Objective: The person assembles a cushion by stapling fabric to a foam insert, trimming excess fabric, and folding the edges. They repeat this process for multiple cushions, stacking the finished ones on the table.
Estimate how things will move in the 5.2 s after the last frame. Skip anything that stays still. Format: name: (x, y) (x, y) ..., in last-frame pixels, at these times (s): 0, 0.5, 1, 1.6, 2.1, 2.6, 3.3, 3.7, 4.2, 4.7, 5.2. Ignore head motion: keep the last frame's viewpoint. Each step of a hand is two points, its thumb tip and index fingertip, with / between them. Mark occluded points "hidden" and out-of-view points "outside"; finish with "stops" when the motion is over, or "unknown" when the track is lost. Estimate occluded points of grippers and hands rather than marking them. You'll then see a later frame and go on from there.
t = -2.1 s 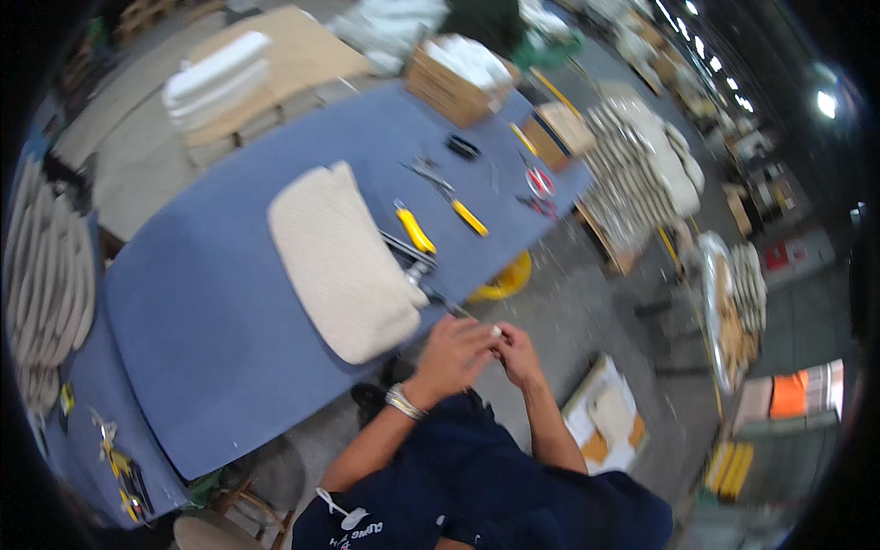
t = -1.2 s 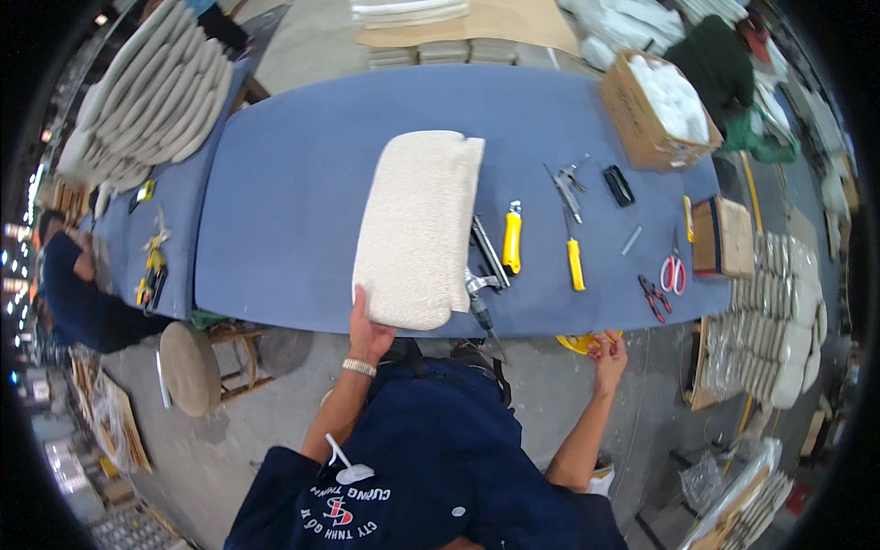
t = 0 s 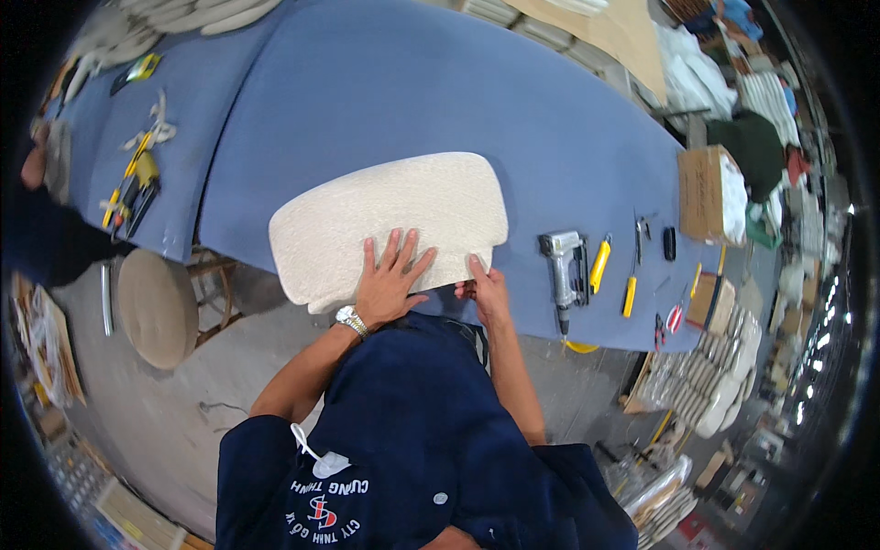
cream fabric-covered cushion: (389, 224) (430, 214) (483, 248) (461, 268) (437, 274) (419, 257) (385, 259) (384, 246) (394, 227) (411, 249) (434, 264)
left hand: (420, 291)/(427, 245) (402, 231)/(428, 219) (487, 233)/(503, 202) (523, 236)/(526, 221) (526, 239)/(531, 224) (401, 225)/(403, 204) (290, 154)/(343, 192) (304, 128)/(352, 170) (350, 193)/(342, 148) (325, 189)/(314, 170) (293, 273)/(291, 242)
right hand: (470, 257)/(462, 267) (502, 208)/(498, 195) (532, 201)/(512, 190) (535, 238)/(539, 218) (545, 238)/(544, 226) (519, 248)/(520, 223) (444, 305)/(447, 247) (339, 182)/(354, 184) (354, 153)/(366, 163) (344, 193)/(347, 177) (504, 278)/(521, 264)

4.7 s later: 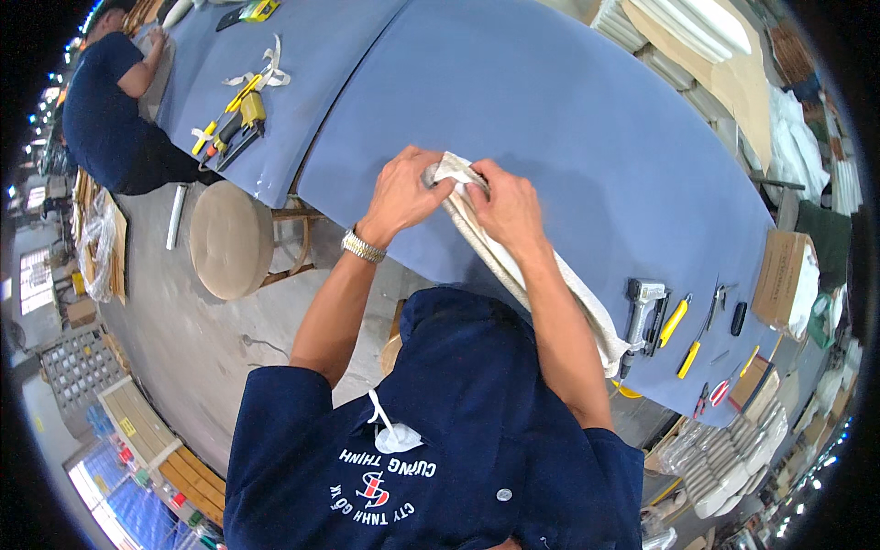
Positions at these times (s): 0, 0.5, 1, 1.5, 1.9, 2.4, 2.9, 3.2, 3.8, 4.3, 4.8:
cream fabric-covered cushion: (529, 268) (515, 280) (553, 221) (559, 221) (556, 229) (557, 218) (559, 245) (574, 242) (519, 257) (502, 267) (526, 313)
left hand: (451, 179)/(441, 156) (392, 248)/(398, 218) (467, 205)/(447, 192) (474, 198)/(462, 195) (467, 207)/(450, 200) (474, 199)/(459, 197) (459, 222)/(448, 205) (478, 213)/(467, 194) (426, 259)/(418, 241) (413, 262)/(415, 244) (410, 241)/(412, 232)
right hand: (469, 188)/(474, 173) (589, 310)/(607, 301) (685, 259)/(675, 249) (687, 255)/(676, 246) (682, 265)/(671, 255) (682, 252)/(670, 244) (664, 298)/(662, 281) (610, 303)/(619, 296) (612, 278)/(628, 281) (622, 301)/(644, 289) (437, 248)/(436, 239)

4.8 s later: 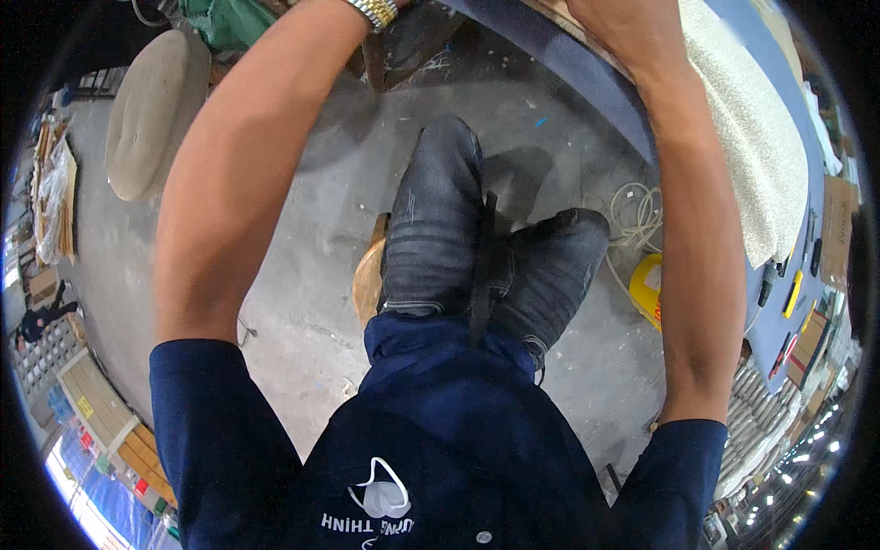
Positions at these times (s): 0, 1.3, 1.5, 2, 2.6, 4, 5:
cream fabric-covered cushion: (736, 124) (699, 72) (704, 75) (690, 81) (656, 75) (739, 95) (717, 68)
right hand: outside outside outside outside (757, 84)/(757, 64) unknown

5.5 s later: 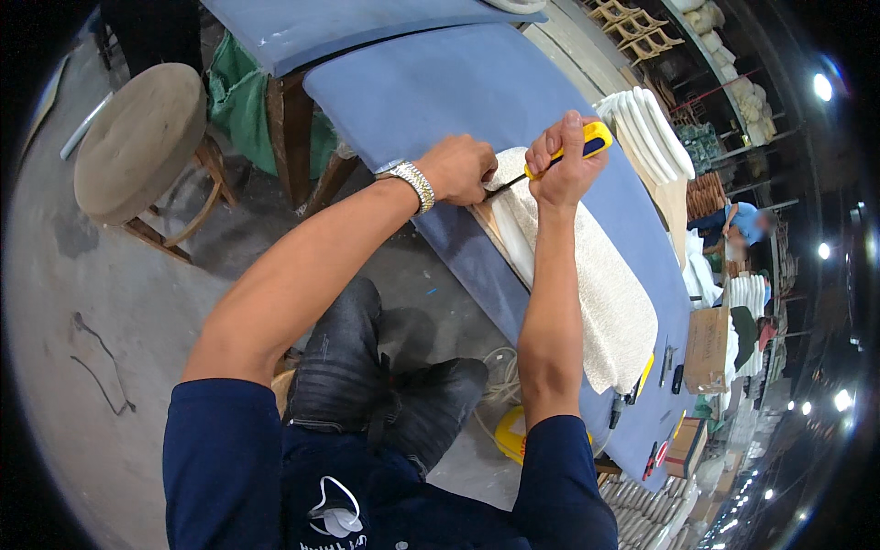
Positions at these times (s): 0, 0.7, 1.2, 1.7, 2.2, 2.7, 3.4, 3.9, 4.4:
cream fabric-covered cushion: (584, 268) (579, 264) (579, 267) (537, 279) (554, 250) (553, 497) outside outside outside
yellow-handled screwdriver: (554, 157) (550, 157) (693, 290) (653, 391) stops
left hand: (472, 188)/(477, 180) (475, 191)/(479, 182) (445, 259)/(459, 251) (475, 176)/(486, 144) (485, 189)/(487, 173) (638, 416)/(622, 408) outside outside outside
right hand: (571, 111)/(570, 127) (576, 116)/(570, 128) (678, 278)/(683, 284) (626, 362)/(620, 365) (614, 335)/(614, 326) outside outside outside outside/(432, 544)

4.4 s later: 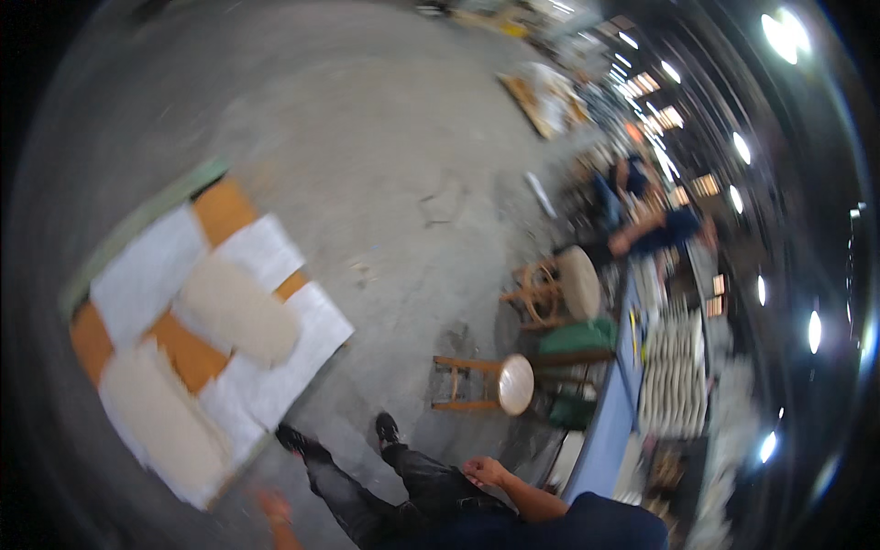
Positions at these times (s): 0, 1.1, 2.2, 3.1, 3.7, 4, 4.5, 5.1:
cream fabric-covered cushion: hidden (716, 426) (716, 426) (696, 408) (706, 409) (694, 438) (615, 462) (605, 458)
left hand: (272, 483)/(252, 479) (485, 412)/(479, 408) (722, 446)/(748, 435) (692, 392)/(702, 400) (705, 398)/(713, 400) (699, 420)/(706, 420) (618, 454)/(619, 453) (618, 466)/(611, 458)
right hand: (464, 469)/(464, 472) (543, 514)/(541, 514) (547, 535)/(552, 545) (584, 466)/(585, 476) (589, 463)/(590, 473) (581, 468)/(579, 476) (611, 505)/(606, 506) (609, 480)/(604, 474)

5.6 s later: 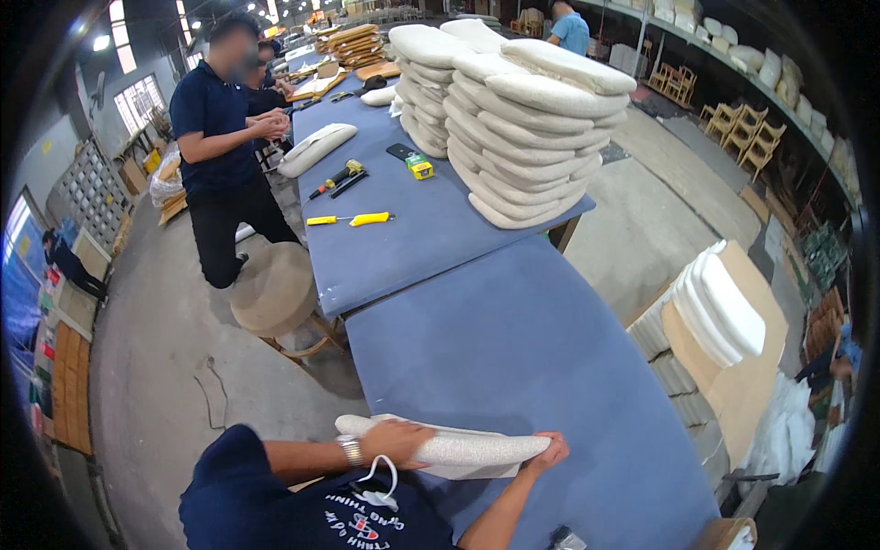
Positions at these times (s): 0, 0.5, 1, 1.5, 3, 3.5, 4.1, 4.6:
cream fabric-covered cushion: (447, 446) (444, 441) (516, 413) (519, 427) (519, 461) (538, 447) (535, 436) (529, 400)
left hand: (429, 466)/(435, 432) (361, 442)/(363, 417) (577, 431)/(563, 384) (519, 440)/(533, 379) (517, 473)/(561, 443) (593, 360)/(588, 374) (613, 356)/(607, 377) (574, 329)/(583, 338)
right hand: (557, 437)/(537, 438) (570, 436)/(551, 436) (625, 422)/(604, 404) (628, 362)/(600, 367) (586, 456)/(589, 446) (625, 353)/(620, 358) (614, 362)/(610, 365) (596, 351)/(590, 355)

